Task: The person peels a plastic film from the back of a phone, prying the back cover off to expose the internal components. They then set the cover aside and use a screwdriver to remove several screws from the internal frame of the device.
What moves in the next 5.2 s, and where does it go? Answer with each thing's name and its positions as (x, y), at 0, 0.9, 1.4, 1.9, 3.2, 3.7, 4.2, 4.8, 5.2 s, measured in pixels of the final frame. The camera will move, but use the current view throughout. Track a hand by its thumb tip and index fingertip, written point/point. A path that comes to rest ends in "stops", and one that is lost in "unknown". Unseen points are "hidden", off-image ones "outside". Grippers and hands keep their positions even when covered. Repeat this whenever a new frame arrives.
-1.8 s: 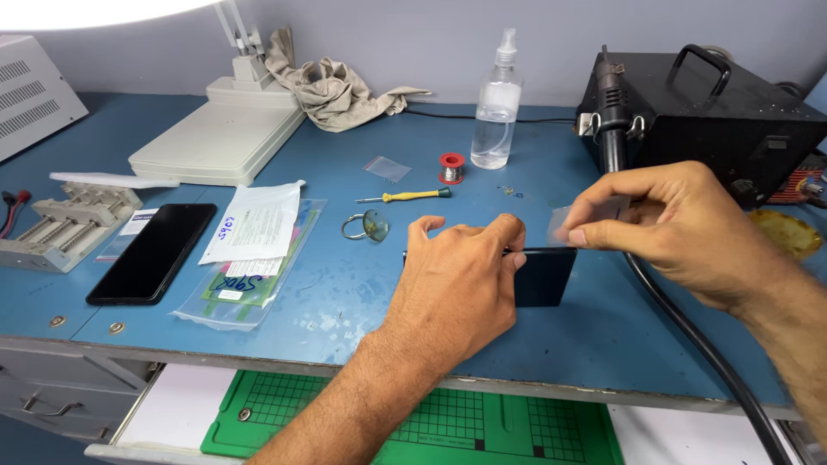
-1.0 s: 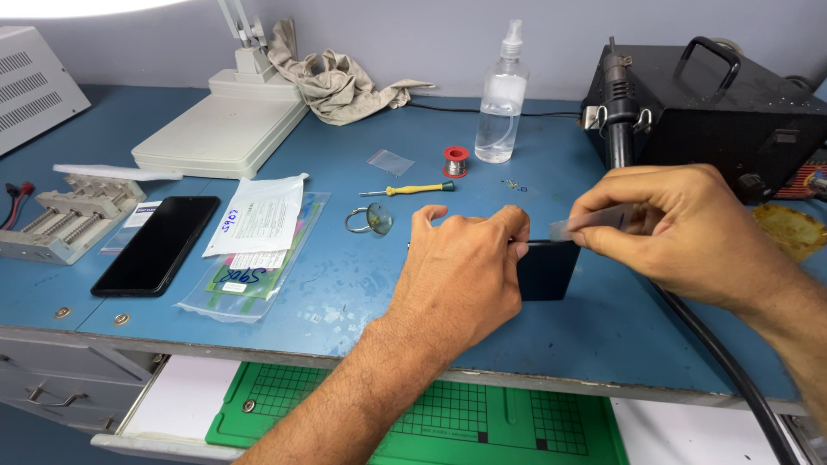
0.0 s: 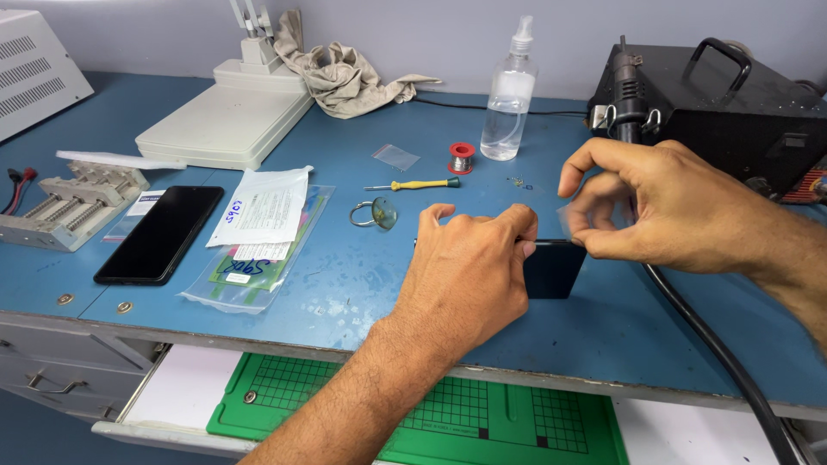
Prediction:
dark teal smartphone: (535, 267) (533, 269) (548, 270) (560, 268) (552, 278) (557, 278) (545, 238) (513, 219) (520, 198)
clear plastic pry card: (588, 216) (621, 223) (621, 261) (615, 271) (605, 299) (608, 288) (635, 213) (576, 104) (560, 116)
left hand: (519, 248)/(525, 248) (515, 250)/(524, 250) (538, 254)/(542, 250) (544, 257)/(550, 254) (548, 268)/(553, 236) (555, 268)/(552, 243) (564, 206)/(547, 183) (533, 180)/(474, 145) (540, 225)/(500, 119)
right hand: (577, 240)/(570, 196) (594, 237)/(609, 215) (588, 255)/(599, 225) (582, 268)/(597, 235) (569, 297)/(560, 262) (747, 223)/(733, 163) (609, 242)/(604, 205) (564, 135)/(563, 127) (547, 149)/(564, 144)

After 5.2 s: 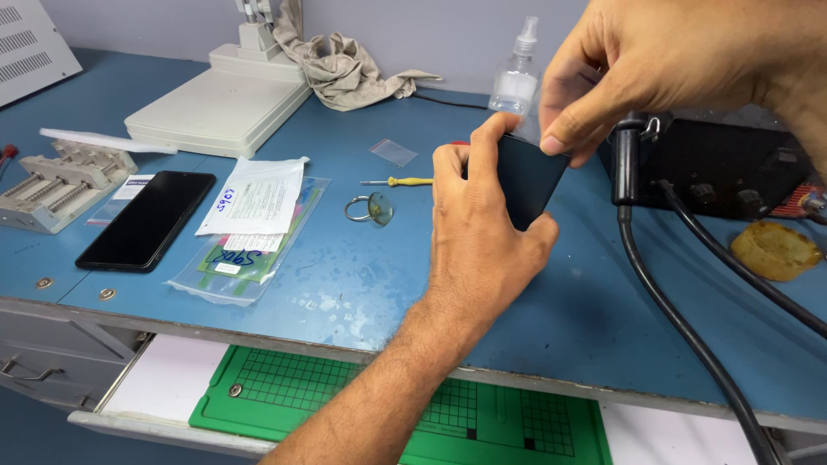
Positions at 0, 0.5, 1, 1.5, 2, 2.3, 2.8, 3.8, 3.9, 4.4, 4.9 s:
dark teal smartphone: (523, 194) (494, 189) (488, 194) (482, 219) stops
clear plastic pry card: (569, 114) (550, 131) (553, 148) (560, 163) (562, 184) (558, 202) (548, 234) (535, 248) (534, 250) (535, 242) (538, 240)
left hand: (541, 222)/(508, 114) (529, 205)/(475, 120) (528, 198)/(498, 132) (496, 140)/(495, 141) (502, 135)/(502, 141) (504, 138)/(502, 142) (505, 138)/(506, 142) (499, 135)/(501, 140) (497, 136)/(498, 141) stops
right hand: (552, 147)/(569, 143) (548, 150)/(542, 154) (546, 166)/(546, 163) (552, 166)/(538, 165) (543, 190)/(537, 195) (534, 202)/(536, 207) (539, 231)/(529, 230) (520, 244)/(516, 240) (520, 247)/(519, 243) (509, 248)/(515, 249) (506, 251)/(511, 247)

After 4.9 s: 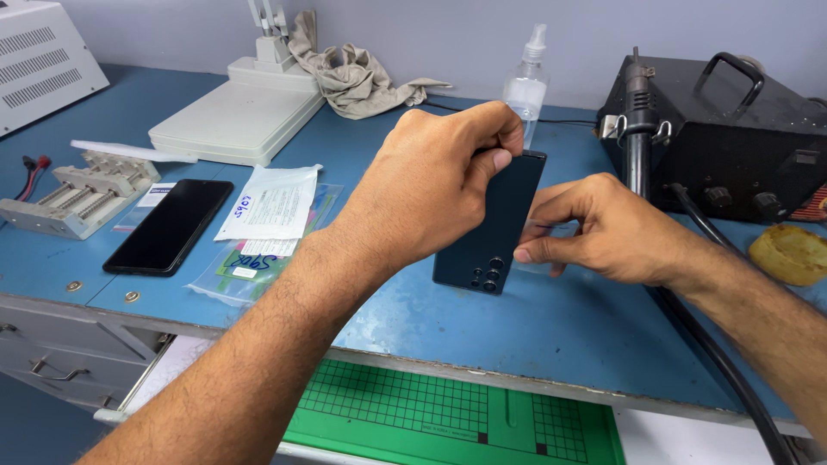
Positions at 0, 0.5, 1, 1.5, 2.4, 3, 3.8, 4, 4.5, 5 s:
dark teal smartphone: (494, 225) (493, 226) (492, 227) (491, 227) (492, 227) (497, 227) (455, 222) (455, 224) (461, 224) (488, 228)
clear plastic pry card: (547, 247) (543, 252) (540, 256) (534, 267) (529, 281) (542, 278) (527, 236) (529, 238) (535, 245) (549, 249)
left hand: (502, 149)/(507, 148) (501, 152)/(507, 151) (501, 152)/(504, 151) (502, 153)/(505, 152) (503, 154)/(505, 151) (501, 154)/(503, 151) (454, 144)/(399, 141) (451, 143)/(401, 143) (457, 142)/(415, 145) (496, 153)/(457, 146)
right hand: (515, 258)/(520, 254) (509, 266)/(513, 259) (506, 272)/(515, 263) (505, 279)/(510, 269) (500, 293)/(507, 283) (515, 286)/(520, 283) (511, 247)/(510, 250) (508, 250)/(505, 253) (514, 256)/(510, 258) (526, 261)/(523, 265)

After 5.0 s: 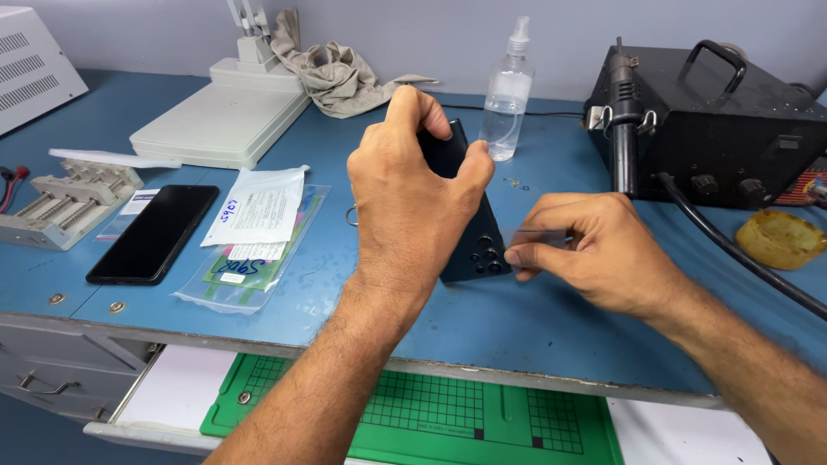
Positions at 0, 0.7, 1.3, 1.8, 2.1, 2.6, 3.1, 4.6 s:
dark teal smartphone: (476, 222) (503, 215) (484, 218) (523, 224) (532, 222) (537, 219) stops
clear plastic pry card: (538, 242) (558, 141) (551, 102) (627, 194) (643, 196) (636, 194) (642, 191) (596, 226)
left hand: (482, 146)/(442, 140) (499, 131)/(504, 115) (511, 200)/(515, 134) (570, 198)/(534, 140) (585, 205)/(557, 152) (584, 200)/(557, 146) (586, 196)/(555, 147) (593, 176)/(566, 151)
right hand: (515, 254)/(513, 258) (535, 157)/(532, 155) (530, 113)/(520, 120) (585, 207)/(586, 190) (601, 200)/(603, 182) (602, 194)/(605, 175) (608, 190)/(612, 176) (567, 243)/(572, 237)

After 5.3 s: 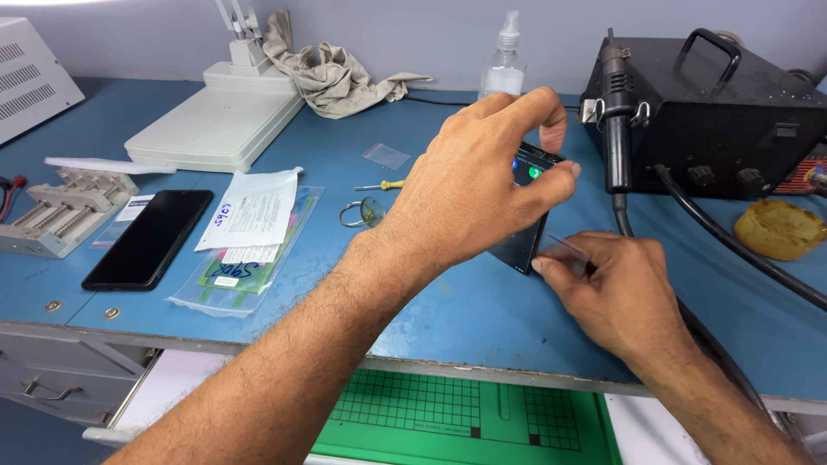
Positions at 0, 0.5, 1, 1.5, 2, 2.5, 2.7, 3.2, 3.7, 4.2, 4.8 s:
dark teal smartphone: (525, 227) (519, 232) (497, 209) (493, 207) (486, 218) (456, 273) (453, 284) (447, 287) stops
phone back cover: hidden hidden hidden hidden hidden hidden hidden (451, 274) (446, 245) (465, 206) (524, 195)
clear plastic pry card: (566, 256) (556, 267) (548, 264) (551, 268) (574, 271) (573, 271) (567, 275) (590, 246) (572, 252) (576, 254) (582, 258)
left hand: (566, 176)/(545, 143) (556, 182)/(532, 152) (533, 201)/(504, 177) (527, 200)/(496, 178) (500, 221)/(471, 176) (436, 316)/(405, 225) (436, 338)/(417, 236) (441, 325)/(405, 222) (462, 281)/(414, 188) (505, 224)/(457, 180) (530, 144)/(518, 126)
right hand: (539, 265)/(549, 265) (534, 275)/(542, 272) (530, 277)/(542, 274) (530, 278)/(541, 274) (544, 276)/(552, 277) (546, 275)/(551, 267) (540, 283)/(542, 274) (569, 268)/(588, 233) (565, 268)/(573, 226) (496, 286)/(528, 233) (505, 287)/(583, 248)

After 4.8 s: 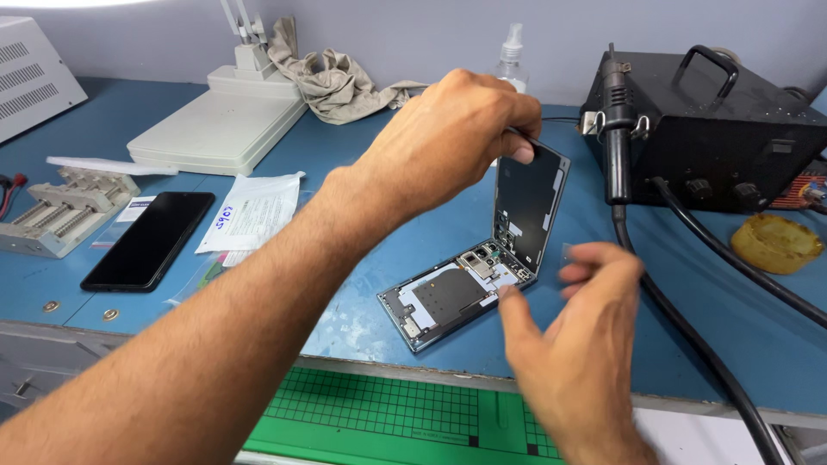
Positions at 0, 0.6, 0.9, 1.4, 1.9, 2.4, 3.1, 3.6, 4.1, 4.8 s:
phone back cover: (527, 203) (525, 184) (511, 74) (323, 166) (334, 180) stops
white labeled packet: (252, 211) (252, 211) (252, 211) (252, 211) (252, 211) (257, 216) (176, 212) stops
clear bag with colorful adhesive sheets: (207, 274) (207, 274) (207, 274) (207, 274) (207, 274) (207, 274) (207, 274) (262, 264) (189, 208) (161, 229)
left hand: (533, 152)/(522, 135) (533, 118)/(525, 111) (483, 16)/(470, 21) (306, 173)/(313, 173) (305, 177)/(294, 183) (266, 222)/(234, 224) (163, 215)/(122, 205) (263, 320)/(233, 335) (109, 193)/(94, 227) (118, 219)/(72, 218)
right hand: (505, 294)/(583, 256) (416, 358)/(421, 314) (422, 367)/(429, 321) (423, 364)/(427, 319) (419, 363)/(424, 316) (420, 365)/(425, 318) (427, 364)/(428, 316) (428, 365)/(431, 319) (423, 362)/(425, 317) (422, 362)/(424, 317)

